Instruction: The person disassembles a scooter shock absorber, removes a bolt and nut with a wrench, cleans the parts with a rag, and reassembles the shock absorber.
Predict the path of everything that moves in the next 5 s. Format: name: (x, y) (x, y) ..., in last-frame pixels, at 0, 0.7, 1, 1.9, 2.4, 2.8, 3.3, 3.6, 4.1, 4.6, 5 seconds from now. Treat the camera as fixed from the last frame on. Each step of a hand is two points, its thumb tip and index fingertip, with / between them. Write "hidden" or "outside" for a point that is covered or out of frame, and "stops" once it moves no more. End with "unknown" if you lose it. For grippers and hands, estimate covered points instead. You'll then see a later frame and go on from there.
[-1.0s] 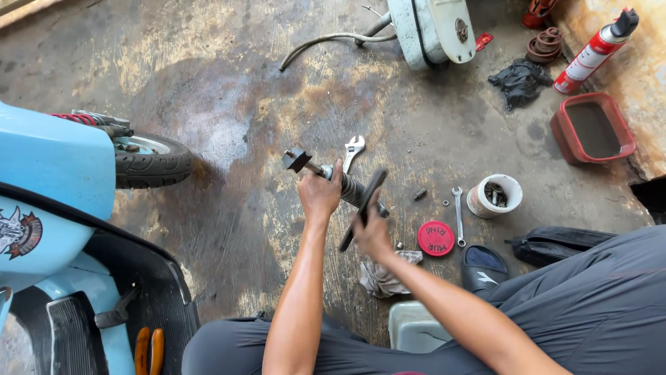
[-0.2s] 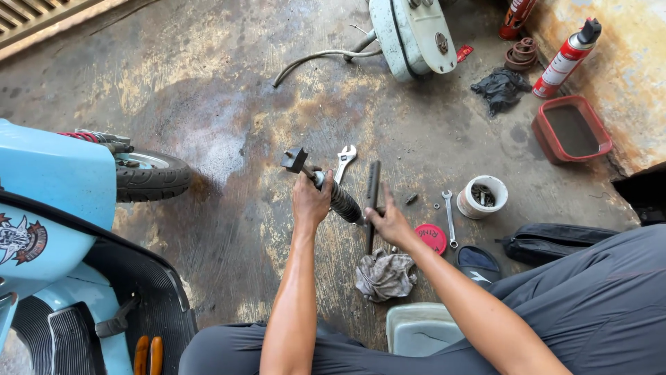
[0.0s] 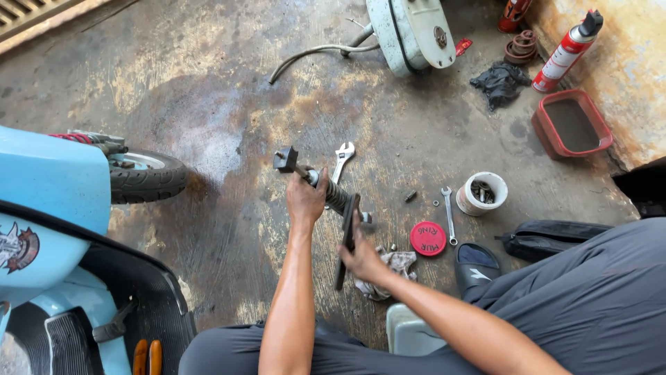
shock absorber with black spring: (324, 186) (324, 191) (322, 191) (320, 196) (324, 196) (326, 195) (321, 196) (320, 197) (320, 196) (316, 198) (312, 201)
long dark metal bar: (347, 242) (338, 249) (340, 241) (345, 212) (356, 207) (341, 243) (344, 226) (371, 197) (341, 236) (338, 225) (354, 206)
left hand: (328, 174)/(315, 176) (333, 177)/(317, 179) (328, 177)/(315, 181) (328, 185)/(317, 189) (332, 182)/(320, 185) (335, 181)/(321, 184) (333, 185)/(322, 186) (332, 188)/(320, 184) (327, 192)/(316, 182) (321, 200)/(310, 188) (319, 203)/(310, 187)
right hand: (335, 244)/(352, 213) (323, 245)/(346, 215) (329, 240)/(347, 214) (333, 221)/(347, 193) (344, 210)/(362, 180) (330, 244)/(341, 221) (333, 232)/(342, 219) (367, 201)/(375, 172) (328, 242)/(337, 215) (325, 239)/(336, 210) (347, 209)/(355, 193)

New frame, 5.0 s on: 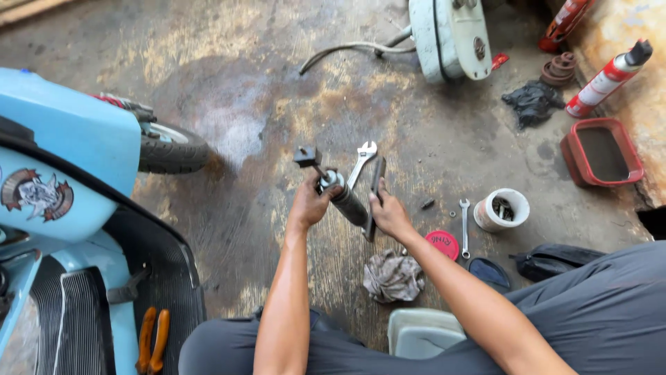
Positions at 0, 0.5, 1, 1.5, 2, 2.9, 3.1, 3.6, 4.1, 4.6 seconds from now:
shock absorber with black spring: (335, 187) (340, 181) (345, 181) (347, 180) (345, 185) stops
long dark metal bar: (375, 199) (350, 236) (362, 210) (362, 208) (356, 220) (361, 227) (361, 221) (349, 231) (364, 208) (365, 209)
left hand: (342, 190)/(335, 173) (347, 184)/(339, 168) (352, 184)/(340, 173) (362, 178)/(348, 176) (361, 178)/(348, 177) (357, 180)/(338, 171) (352, 184)/(336, 173) (345, 186)/(336, 171) (344, 192)/(339, 175) (342, 192)/(338, 172)
right hand: (368, 200)/(377, 186) (348, 229)/(360, 207) (353, 212)/(368, 188) (348, 208)/(373, 181) (344, 219)/(366, 190) (355, 228)/(371, 197) (356, 220)/(373, 194) (339, 231)/(354, 206) (351, 212)/(363, 190) (362, 208)/(373, 185)

